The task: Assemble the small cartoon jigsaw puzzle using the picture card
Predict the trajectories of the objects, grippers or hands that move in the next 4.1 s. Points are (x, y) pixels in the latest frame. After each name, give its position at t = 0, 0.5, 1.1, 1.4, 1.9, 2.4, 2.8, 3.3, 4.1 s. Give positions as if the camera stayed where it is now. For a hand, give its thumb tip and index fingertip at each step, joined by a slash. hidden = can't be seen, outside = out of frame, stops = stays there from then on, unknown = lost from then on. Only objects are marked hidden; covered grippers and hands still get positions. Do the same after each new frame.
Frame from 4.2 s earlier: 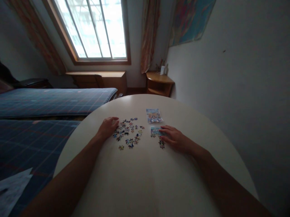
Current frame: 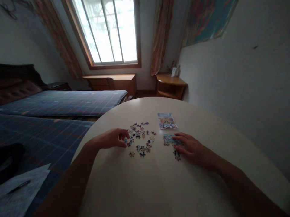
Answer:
left hand: (126, 147)/(128, 141) (124, 138)/(124, 134) (126, 138)/(125, 133) (126, 131)/(127, 129) (126, 130)/(127, 129) (131, 127)/(131, 125) (130, 127)/(130, 127) (134, 129)/(135, 127) (142, 125)/(143, 124)
right hand: (175, 147)/(172, 139) (175, 147)/(172, 139) (175, 147)/(172, 139) (175, 147)/(172, 139) (175, 147)/(172, 139) (175, 147)/(172, 139) (176, 148)/(172, 139) (176, 148)/(172, 140) (175, 140)/(171, 138)

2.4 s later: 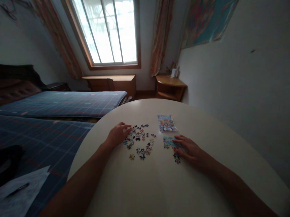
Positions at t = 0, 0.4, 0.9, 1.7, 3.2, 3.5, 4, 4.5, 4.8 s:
light blue assembled puzzle section: (170, 142) (170, 142) (170, 142) (170, 142) (170, 142) (170, 142) (167, 139) (166, 140) (166, 137)
left hand: (131, 129)/(131, 127) (130, 129)/(130, 129) (134, 131)/(135, 129) (142, 127)/(143, 127) (155, 144)/(155, 131) (150, 135)/(148, 125) (146, 136)/(146, 130) (146, 143)/(147, 139) (147, 140)/(147, 141)
right hand: (175, 150)/(172, 142) (176, 151)/(172, 142) (176, 151)/(172, 142) (175, 143)/(171, 141) (174, 147)/(169, 139) (172, 146)/(167, 138) (167, 143)/(164, 135) (169, 148)/(164, 135) (168, 146)/(164, 135)

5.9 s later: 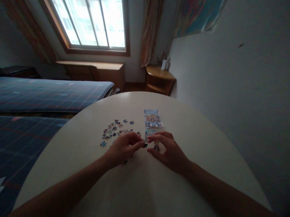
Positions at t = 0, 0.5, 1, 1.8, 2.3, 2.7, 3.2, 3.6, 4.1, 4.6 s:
dark patterned puzzle piece: (145, 145) (164, 147) (168, 152) hidden hidden hidden hidden hidden hidden hidden
black puzzle piece: hidden hidden hidden (121, 140) (122, 142) (136, 139) (150, 154) (156, 161) (157, 160) (158, 162)
left hand: (145, 143)/(142, 145) (123, 148)/(124, 145) (120, 154)/(120, 151) (118, 140)/(119, 139) (119, 141)/(120, 141) (132, 138)/(133, 140) (149, 158)/(147, 159) (152, 169)/(156, 168) stops
right hand: (149, 149)/(148, 139) (166, 149)/(162, 148) (170, 155)/(169, 155) (168, 153)/(168, 153) (168, 152)/(167, 153) (159, 146)/(158, 146) (154, 156)/(150, 156) (167, 155)/(165, 153) (170, 159)/(167, 158) (165, 159)/(160, 160)

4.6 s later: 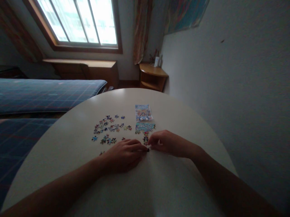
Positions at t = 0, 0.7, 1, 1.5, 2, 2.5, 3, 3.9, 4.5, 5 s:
black puzzle piece: (147, 150) (146, 153) (144, 155) stops
navy and cream puzzle piece: hidden hidden hidden hidden hidden hidden (105, 128) (131, 153) stops
left hand: (141, 156)/(147, 155) (140, 159)/(145, 159) (132, 151)/(137, 152) (104, 126)/(107, 124) (104, 125)/(105, 127) (104, 128)/(105, 129) (105, 129)/(106, 129) (124, 147)/(125, 143) (112, 134)/(110, 125) (101, 128)/(98, 120)
right hand: (154, 147)/(149, 148) (154, 148)/(151, 148) (154, 148)/(151, 150) (153, 145)/(150, 146) (152, 146)/(149, 147) (152, 146)/(149, 146) (152, 146)/(149, 146) (152, 146)/(150, 147) (153, 146)/(150, 146) (116, 190)/(110, 159)

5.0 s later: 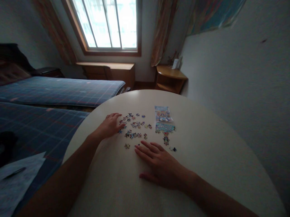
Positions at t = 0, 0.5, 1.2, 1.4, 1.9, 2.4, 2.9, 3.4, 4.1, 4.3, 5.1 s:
black puzzle piece: (165, 154) (165, 154) (165, 154) (165, 154) (165, 154) (165, 154) (165, 154) (166, 158) (169, 162) stops
dark blue puzzle piece: (137, 146) hidden hidden hidden (147, 151) stops
sky blue puzzle piece: (120, 131) (120, 131) (121, 130) (120, 130) (121, 132) (157, 141) (166, 145) (167, 147) (167, 150) stops
left hand: (124, 124)/(121, 116) (119, 125)/(117, 126) (119, 133)/(119, 132) (119, 133)/(120, 131) (120, 134)/(120, 132) (154, 142)/(154, 141) (157, 148)/(158, 146) (161, 169)/(167, 163) (160, 171)/(168, 165) (160, 172)/(169, 163) (124, 118)/(124, 118)
right hand: (140, 179)/(134, 151) (153, 168)/(143, 154) (153, 167)/(143, 155) (153, 167)/(143, 156) (171, 144)/(164, 136) (168, 143)/(166, 138) (168, 145)/(165, 144) (170, 148)/(166, 147) (170, 150)/(166, 148) (171, 151)/(167, 149) (173, 149)/(171, 148)

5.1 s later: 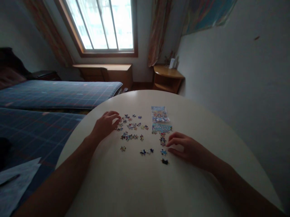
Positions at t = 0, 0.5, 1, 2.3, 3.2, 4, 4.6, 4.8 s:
navy and white puzzle piece: hidden hidden hidden hidden (126, 114) (152, 160) (151, 164) (151, 164)
left hand: (120, 119)/(120, 120) (120, 122)/(121, 121) (122, 119)/(124, 117) (153, 148)/(157, 147) (126, 115)/(126, 114) (151, 159)/(153, 161) (134, 116)/(134, 114) (133, 116)/(134, 116)
right hand: (169, 149)/(168, 149) (170, 149)/(167, 148) (169, 149)/(167, 148) (167, 153)/(162, 149) stops

